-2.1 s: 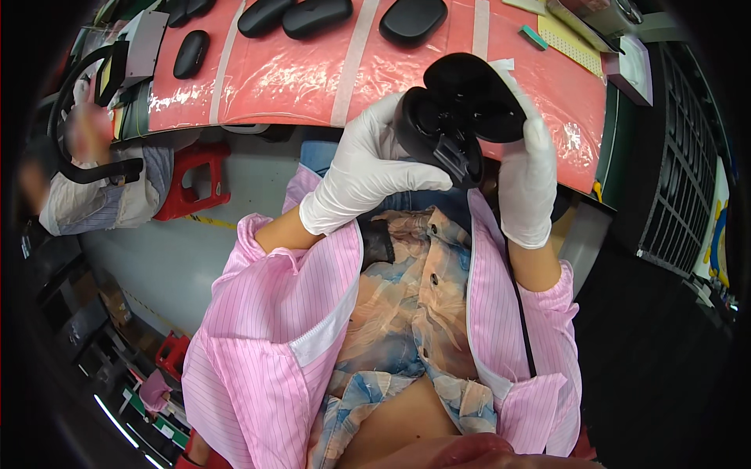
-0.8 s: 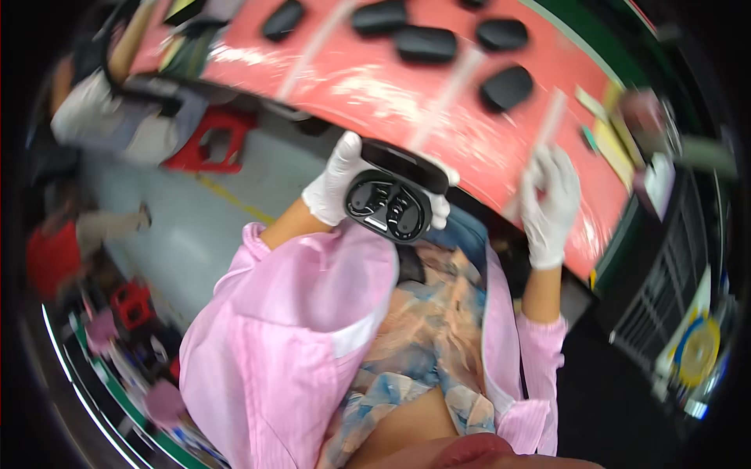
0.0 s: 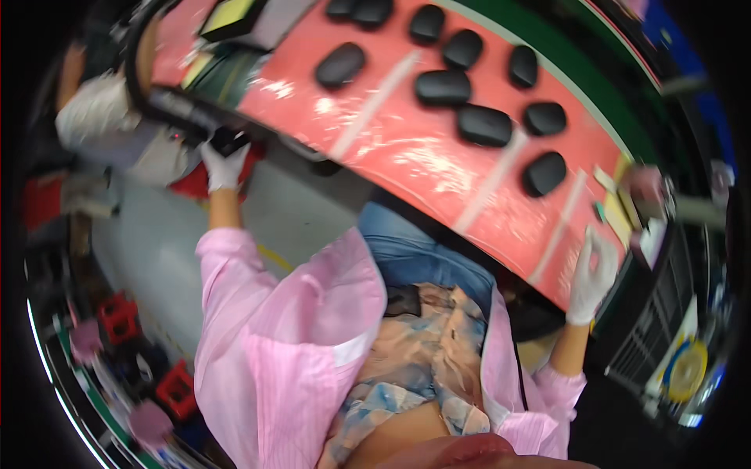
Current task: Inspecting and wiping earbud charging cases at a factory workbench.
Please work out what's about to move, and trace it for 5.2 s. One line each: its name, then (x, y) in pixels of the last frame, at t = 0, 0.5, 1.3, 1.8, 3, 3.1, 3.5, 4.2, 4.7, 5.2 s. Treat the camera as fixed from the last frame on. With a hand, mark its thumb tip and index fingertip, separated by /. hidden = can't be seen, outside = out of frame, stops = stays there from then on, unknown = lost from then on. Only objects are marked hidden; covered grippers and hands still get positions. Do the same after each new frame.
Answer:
black earbud charging case: (228, 141) (276, 182) (510, 232) (511, 246) (512, 246) (515, 248) (512, 254) (518, 247) (510, 254) (518, 244)
small white wiping cloth: (589, 232) (669, 183) (561, 280) (552, 279) (574, 262) (580, 261) (562, 272) (580, 261) (575, 272) (562, 262)
left hand: (211, 132)/(224, 129) (223, 172)/(288, 140) (513, 213)/(529, 172) (502, 222)/(538, 196) (511, 187)/(541, 217) (512, 191)/(543, 225) (516, 199)/(537, 216) (507, 192)/(536, 223) (508, 225)/(525, 239) (508, 256)/(534, 207)
right hand: (595, 239)/(599, 230) (668, 183)/(668, 173) (544, 259)/(534, 247) (537, 266)/(528, 256) (562, 242)/(567, 230) (565, 239)/(568, 226) (557, 262)/(551, 242) (570, 257)/(570, 244) (542, 264)/(548, 246) (536, 253)/(539, 230)

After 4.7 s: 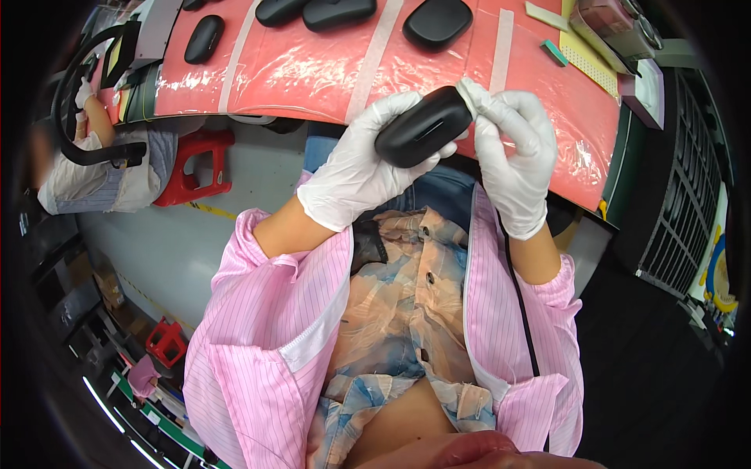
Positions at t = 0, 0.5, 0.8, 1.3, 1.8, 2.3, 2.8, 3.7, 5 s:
black earbud charging case: (424, 127) (423, 110) (415, 124) (431, 121) (419, 104) (422, 99) (406, 108) (393, 121) (605, 101)
black earbud charging case: (438, 23) (438, 23) (438, 23) (438, 23) (438, 23) (438, 23) (438, 23) (438, 23) (480, 86)
small white wiping cloth: (471, 94) (469, 103) (456, 97) (472, 92) (402, 136) (418, 160) (403, 150) (518, 138) hidden
left hand: (402, 92)/(439, 102) (426, 131)/(416, 55) (436, 132)/(413, 53) (443, 135)/(422, 49) (377, 66)/(426, 70) (366, 62)/(425, 63) (380, 54)/(434, 86) (350, 43)/(469, 49) (476, 123)/(467, 49)
right hand: (475, 125)/(460, 95) (468, 117)/(461, 88) (453, 128)/(437, 99) (464, 129)/(452, 93) (445, 141)/(408, 126) (435, 164)/(417, 162) (445, 151)/(404, 146) (517, 157)/(508, 130) (501, 111)/(514, 67)

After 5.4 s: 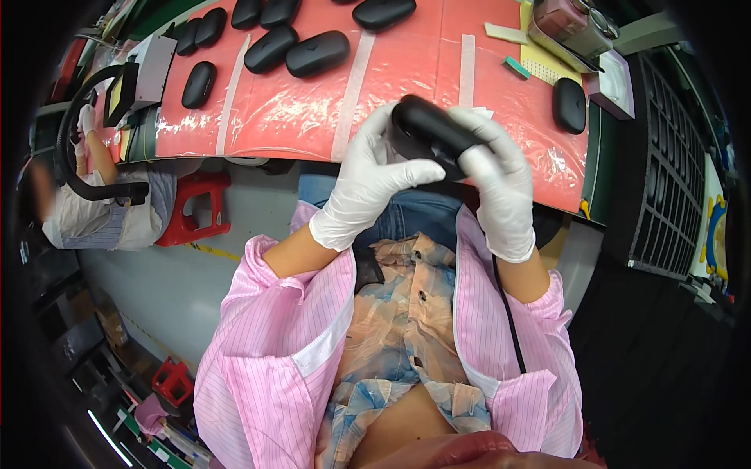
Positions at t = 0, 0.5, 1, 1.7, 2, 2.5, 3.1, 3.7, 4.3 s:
black earbud charging case: (437, 137) (440, 149) (456, 134) (381, 164) (263, 214) (194, 174) (209, 205) (262, 132) (325, 131)
small white wiping cloth: (479, 115) (479, 115) (479, 115) (479, 115) (441, 116) (461, 123) (566, 34) (592, 9) (320, 144)
left hand: (441, 168)/(427, 114) (444, 187)/(432, 122) (451, 189)/(440, 124) (292, 135)/(411, 117) (210, 209)/(300, 174) (167, 177)/(183, 163) (211, 200)/(210, 179) (166, 155)/(278, 65) (231, 125)/(348, 62)
right hand: (471, 152)/(460, 109) (459, 186)/(468, 124) (468, 184)/(471, 171) (560, 173)/(563, 152) (467, 134)/(465, 116) (492, 135)/(485, 118) (577, 53)/(576, 41) (600, 14)/(593, 3) (414, 139)/(370, 121)

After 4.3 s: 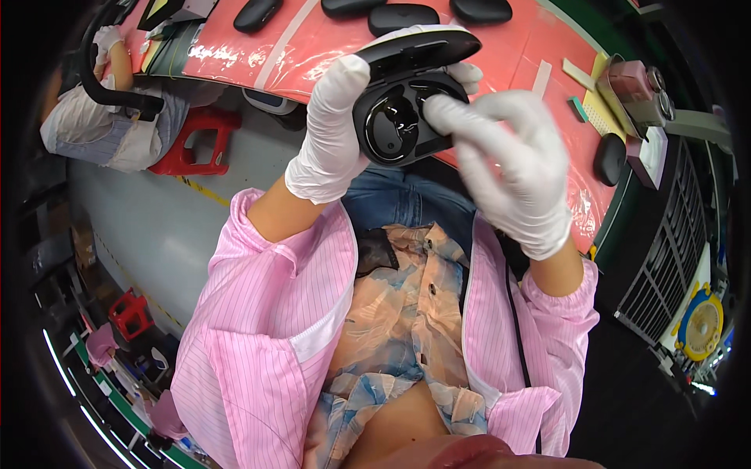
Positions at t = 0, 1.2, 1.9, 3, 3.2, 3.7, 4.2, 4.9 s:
black earbud charging case: (411, 100) (414, 112) (418, 116) (447, 132) (440, 135) (433, 133) (436, 109) (446, 125)
small white wiping cloth: (438, 113) (455, 127) (470, 167) (443, 137) (431, 145) (467, 128) (506, 154) (530, 112)
left hand: (342, 46)/(448, 43) (368, 88)/(454, 45) (353, 80)/(456, 54) (423, 83)/(483, 91) (420, 90)/(484, 93) (398, 74)/(475, 84) (365, 43)/(458, 62) (398, 58)/(477, 99)
right hand: (484, 142)/(457, 109) (500, 149)/(473, 121) (489, 178)/(471, 160) (474, 163)/(443, 140) (481, 162)/(444, 138) (511, 147)/(483, 123) (513, 166)/(508, 152) (530, 139)/(523, 122)

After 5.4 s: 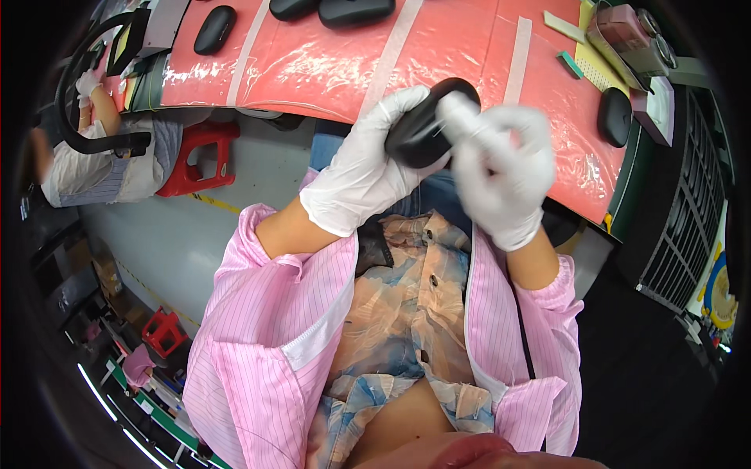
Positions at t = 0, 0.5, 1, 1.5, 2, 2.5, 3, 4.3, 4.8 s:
black earbud charging case: (429, 123) (446, 110) (442, 124) (438, 129) (437, 135) (431, 132) (413, 99) (411, 120) (418, 115)
small white wiping cloth: (453, 113) (502, 106) (491, 122) (472, 98) (481, 54) (502, 76) (441, 159) (430, 158) (472, 76)
left hand: (401, 83)/(443, 99) (453, 131)/(441, 59) (450, 133)/(444, 54) (449, 139)/(436, 61) (395, 78)/(459, 97) (390, 72)/(457, 94) (369, 57)/(415, 67) (375, 56)/(455, 80) (374, 48)/(460, 67)
right hand: (464, 140)/(442, 111) (512, 108)/(497, 85) (472, 127)/(459, 102) (474, 129)/(465, 89) (502, 78)/(485, 48) (517, 110)/(489, 84) (459, 165)/(438, 151) (470, 162)/(431, 138) (484, 125)/(456, 94)

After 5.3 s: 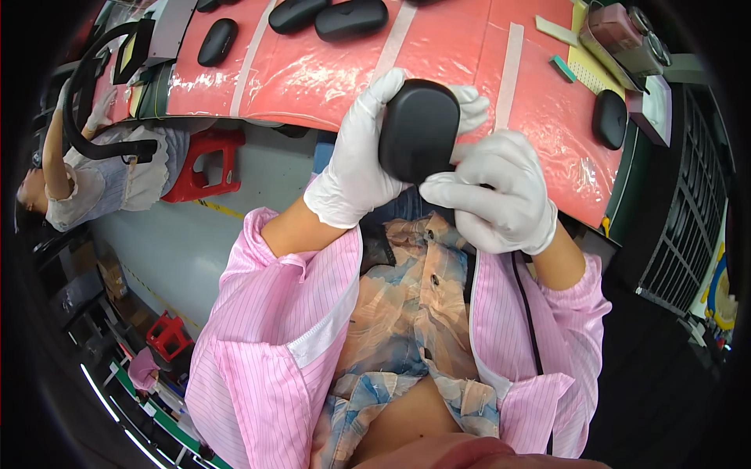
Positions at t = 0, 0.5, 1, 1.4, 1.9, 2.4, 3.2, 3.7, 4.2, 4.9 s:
black earbud charging case: (608, 118) (608, 118) (608, 118) (608, 118) (608, 118) (596, 100) hidden hidden hidden hidden
black earbud charging case: (418, 130) (419, 118) (420, 123) (448, 106) (519, 122) (568, 103) hidden hidden hidden hidden
small white wiping cloth: (435, 189) (434, 186) (429, 190) (511, 110) stops
black earbud charging case: hidden hidden hidden hidden hidden hidden hidden hidden outside (502, 19)
left hand: (392, 64)/(468, 89) (379, 58)/(458, 68) (369, 61)/(459, 67) (395, 42)/(488, 56) (499, 116)/(496, 67) (455, 106)/(457, 88) (482, 133)/(492, 117) outside outside (481, 37)/(508, 7)
right hand: (479, 180)/(435, 170) (459, 189)/(433, 177) (459, 202)/(431, 187) (521, 150)/(541, 107) (516, 148)/(544, 109) (566, 113)/(586, 106) (680, 219)/(695, 219) (682, 207)/(699, 194) (565, 164)/(564, 142) (577, 147)/(578, 127)

